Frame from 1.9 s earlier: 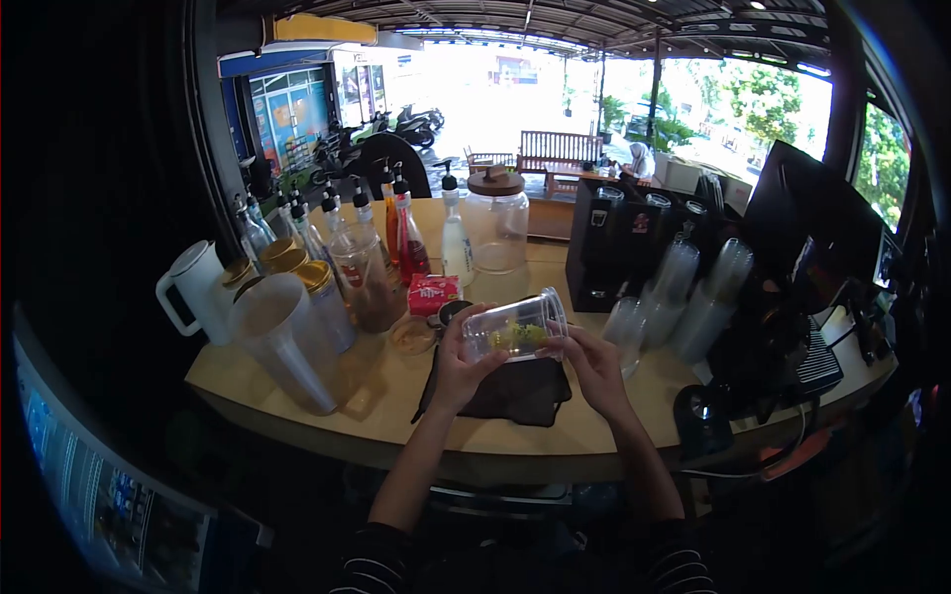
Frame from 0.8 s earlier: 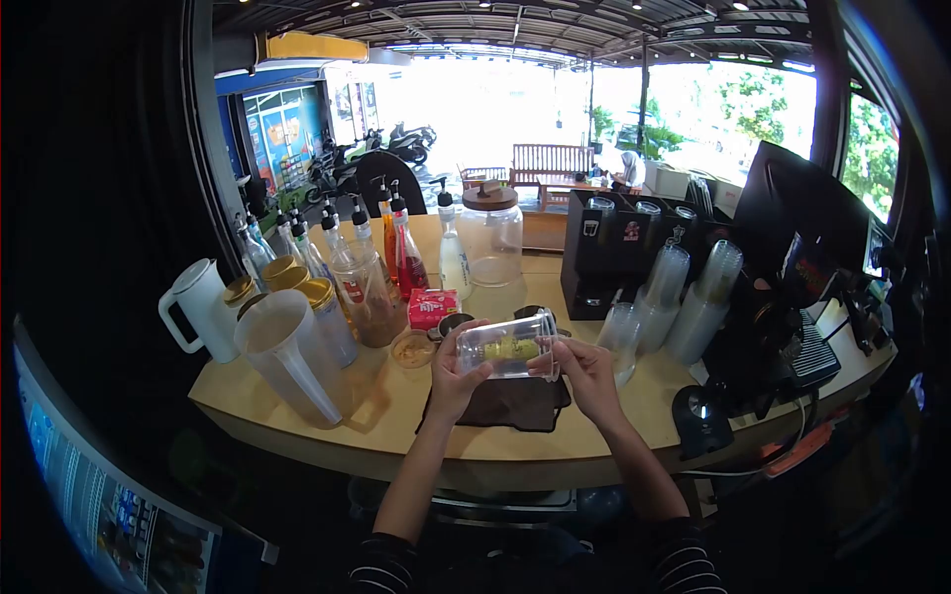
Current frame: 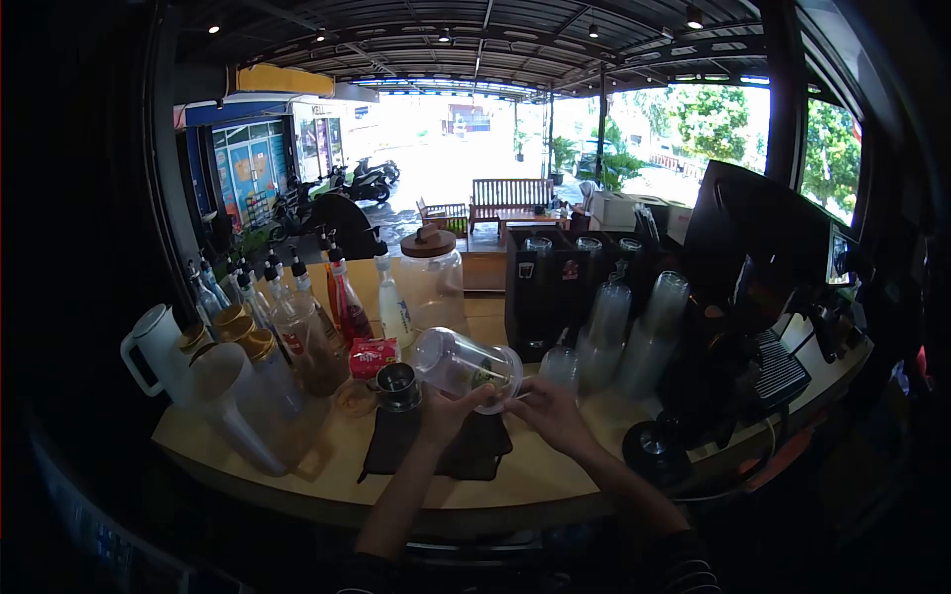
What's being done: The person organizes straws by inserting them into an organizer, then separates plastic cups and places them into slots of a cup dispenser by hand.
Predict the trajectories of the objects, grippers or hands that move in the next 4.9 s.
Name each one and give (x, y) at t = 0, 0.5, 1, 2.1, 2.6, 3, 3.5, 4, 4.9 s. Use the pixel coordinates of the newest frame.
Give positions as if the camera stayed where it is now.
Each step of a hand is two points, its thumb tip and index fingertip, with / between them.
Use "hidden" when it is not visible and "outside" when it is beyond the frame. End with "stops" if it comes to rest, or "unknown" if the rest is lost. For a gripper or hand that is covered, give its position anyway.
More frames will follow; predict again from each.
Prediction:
clear plastic cup with yellow logo: (467, 368) (563, 261) (539, 217) (533, 245) stops
clear plastic cup with yellow logo: (559, 374) (559, 374) (559, 374) (559, 374) (559, 374) (556, 383) (564, 390) (571, 361) (441, 413)
left hand: (483, 388)/(459, 351) (568, 312)/(538, 250) (537, 285)/(526, 247) (540, 293)/(527, 244) (541, 387)/(535, 354) (530, 400)/(530, 376) (552, 441)/(534, 380) (557, 438)/(539, 383) (437, 448)/(412, 393)
right hand: (508, 406)/(497, 387) (563, 285)/(567, 226) (530, 218)/(539, 182) (543, 256)/(542, 235) (572, 374)/(584, 339) (538, 424)/(563, 382) (542, 430)/(565, 390) (546, 402)/(584, 363) (490, 413)/(474, 404)

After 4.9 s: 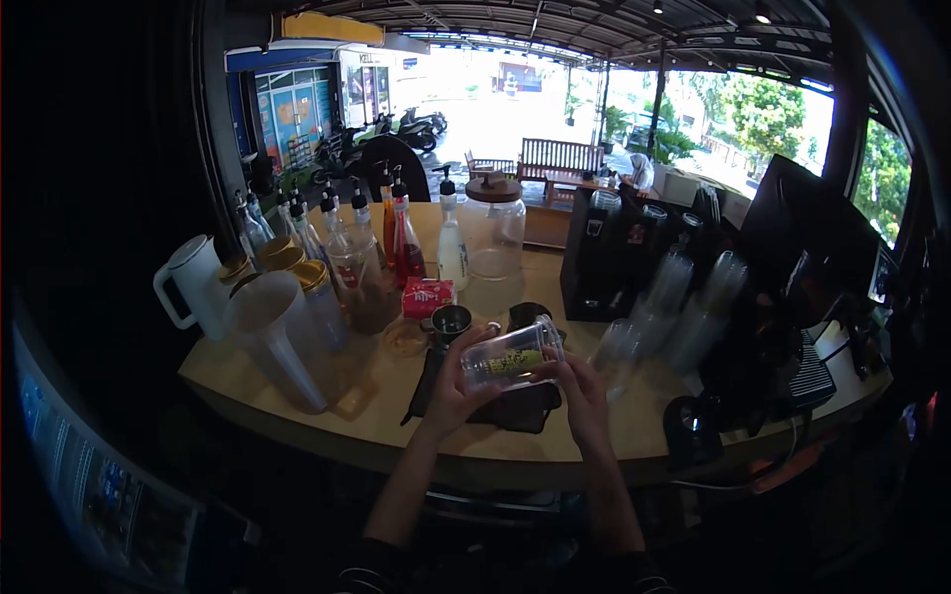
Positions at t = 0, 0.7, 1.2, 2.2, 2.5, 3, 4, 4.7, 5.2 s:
clear plastic cup with yellow logo: (511, 356) (519, 363) (546, 328) (665, 185) (658, 198) (654, 207) (654, 215) stops
left hand: (503, 393)/(482, 333) (507, 391)/(494, 339) (565, 353)/(533, 304) (620, 244)/(602, 203) (620, 250)/(606, 204) (617, 253)/(607, 204) (603, 340)/(596, 311) (597, 383)/(585, 343) (602, 393)/(595, 353)
right hand: (562, 362)/(544, 351) (571, 368)/(551, 357) (589, 369)/(615, 325) (655, 179)/(661, 151) (648, 197)/(653, 178) (642, 215)/(652, 197) (633, 334)/(654, 298) (600, 387)/(616, 354) (603, 393)/(612, 365)

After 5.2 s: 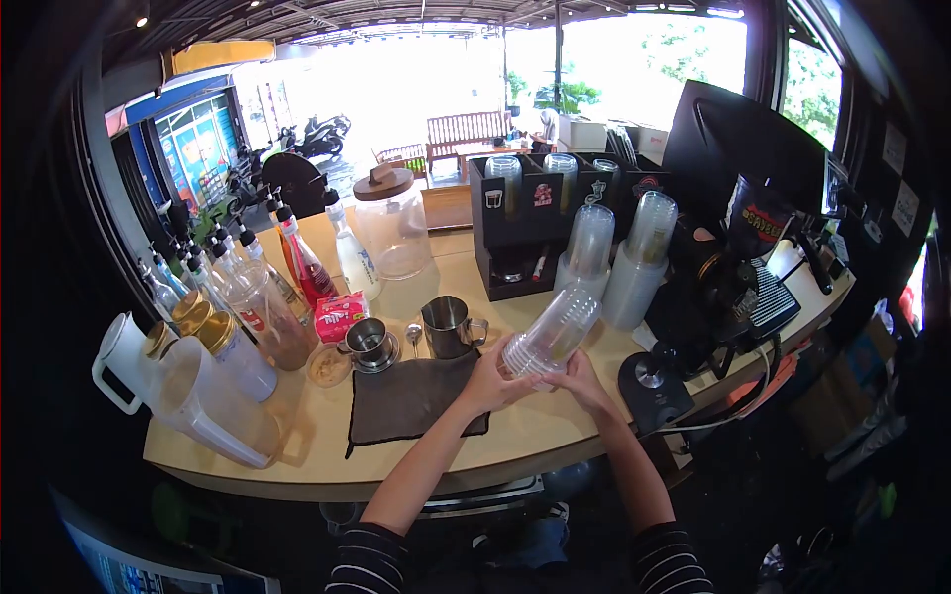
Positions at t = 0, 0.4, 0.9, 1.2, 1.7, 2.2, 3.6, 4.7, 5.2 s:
clear plastic cup with yellow logo: (556, 330) (585, 294) (500, 311) (413, 340) (387, 350) (415, 354) (442, 352) (612, 119) (610, 139)
left hand: (539, 379)/(523, 335) (541, 388)/(513, 330) (489, 378)/(412, 291) (413, 374)/(367, 315) (360, 349)/(368, 339) (411, 394)/(376, 341) (429, 365)/(407, 327) (577, 200)/(548, 154) (574, 211)/(558, 168)
right hand: (542, 376)/(546, 342) (557, 342)/(580, 300) (528, 349)/(544, 273) (474, 367)/(492, 282) (440, 362)/(424, 337) (477, 343)/(453, 331) (498, 341)/(490, 311) (603, 121)/(614, 88) (599, 139)/(603, 126)

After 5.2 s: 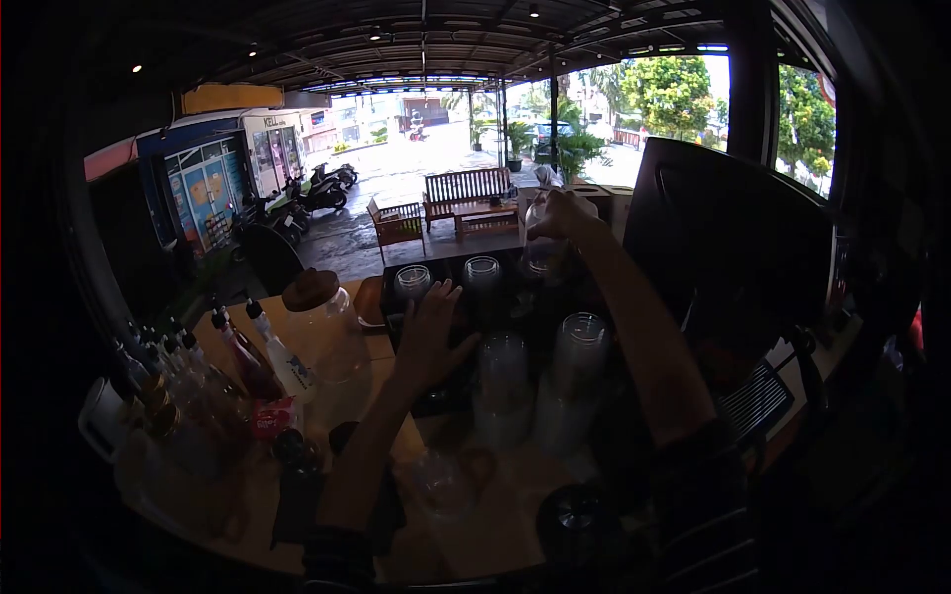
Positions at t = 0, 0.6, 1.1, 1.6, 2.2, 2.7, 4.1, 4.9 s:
clear plastic cup with yellow logo: (547, 230) (542, 258) (542, 262) stops
clear plastic cup with yellow logo: (444, 481) (444, 481) (444, 481) (444, 481) (438, 465) (440, 468) (314, 487) (266, 476)
left hand: (480, 339)/(459, 287) (475, 340)/(459, 289) (472, 340)/(457, 289) (424, 354)/(422, 314) (398, 486)/(397, 458) (424, 511)/(401, 455) (273, 507)/(219, 448) (263, 480)/(264, 450)
right hand: (530, 234)/(540, 213) (530, 274)/(542, 243) (525, 279)/(546, 257) (441, 326)/(447, 298) (410, 498)/(445, 455) (433, 489)/(446, 461) (341, 545)/(337, 455) (294, 520)/(287, 504)

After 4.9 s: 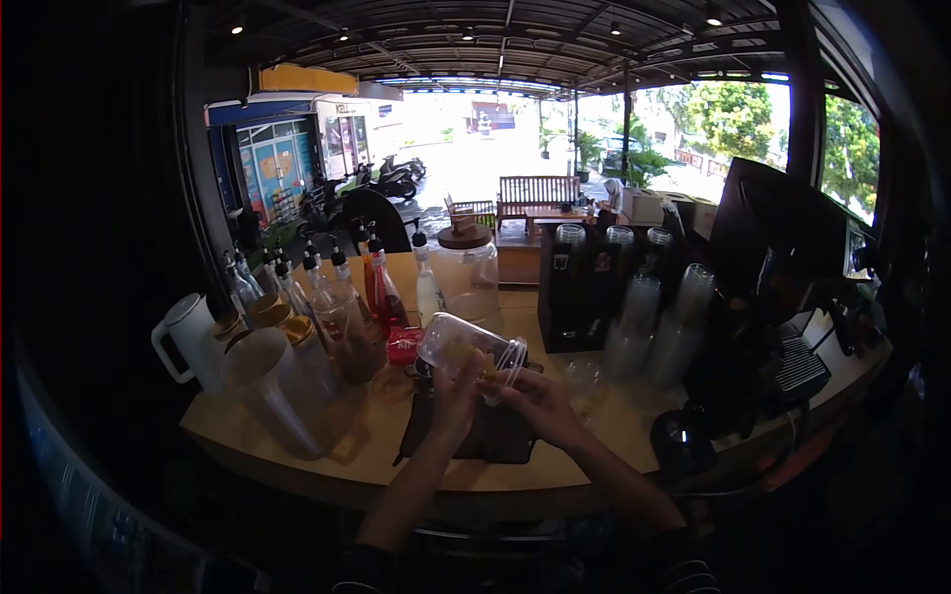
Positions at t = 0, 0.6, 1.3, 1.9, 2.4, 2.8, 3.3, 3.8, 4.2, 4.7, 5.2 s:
clear plastic cup with yellow logo: (473, 353) (594, 249) (569, 225) (567, 233) stops
clear plastic cup with yellow logo: (581, 386) (581, 386) (581, 386) (581, 386) (583, 384) (555, 380) (493, 376) (489, 380) (543, 367) (645, 202) (627, 210)
left hand: (474, 354)/(464, 336) (591, 314)/(557, 256) (575, 282)/(553, 242) (578, 286)/(560, 244) (603, 389)/(594, 347) (556, 380)/(535, 344) (482, 388)/(465, 362) (496, 387)/(476, 361) (552, 393)/(532, 339) (617, 273)/(597, 235) (616, 271)/(607, 240)
right hand: (503, 389)/(491, 378) (595, 273)/(606, 220) (559, 230)/(566, 207) (559, 244)/(567, 223) (563, 302)/(567, 274) (595, 357)/(604, 339) (536, 382)/(521, 370) (529, 410)/(514, 396) (559, 394)/(562, 342) (648, 210)/(663, 176) (617, 214)/(623, 193)

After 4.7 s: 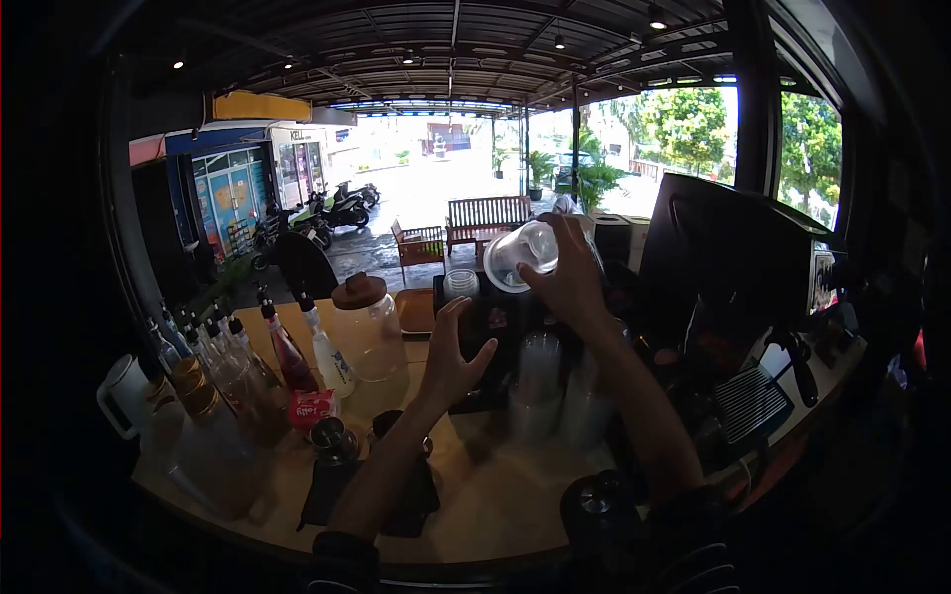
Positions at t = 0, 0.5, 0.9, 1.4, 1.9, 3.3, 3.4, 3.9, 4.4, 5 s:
clear plastic cup with yellow logo: (522, 255) (526, 253) (520, 274) (519, 279) stops
clear plastic cup with yellow logo: hidden hidden hidden hidden (538, 362) (465, 383) (455, 378) (341, 419) (321, 449) (340, 465)
tall stack of clear plastic cups: (533, 386) (533, 386) (533, 386) (533, 386) (536, 394) (467, 438) (456, 435) stops
left hand: (493, 344)/(465, 300) (508, 330)/(496, 294) (509, 332)/(498, 293) (511, 331)/(496, 293) (555, 417)/(505, 371) (489, 464)/(446, 413) (472, 456)/(419, 402) (340, 442)/(313, 404) (323, 479)/(307, 431) (332, 485)/(325, 445)
right hand: (523, 267)/(542, 221) (510, 261)/(522, 233) (509, 288)/(515, 265) (507, 296)/(521, 275) (507, 291)/(510, 259) (465, 435)/(485, 367) (460, 426)/(478, 353) (379, 447)/(371, 378) (350, 438)/(341, 436) (366, 457)/(363, 455)

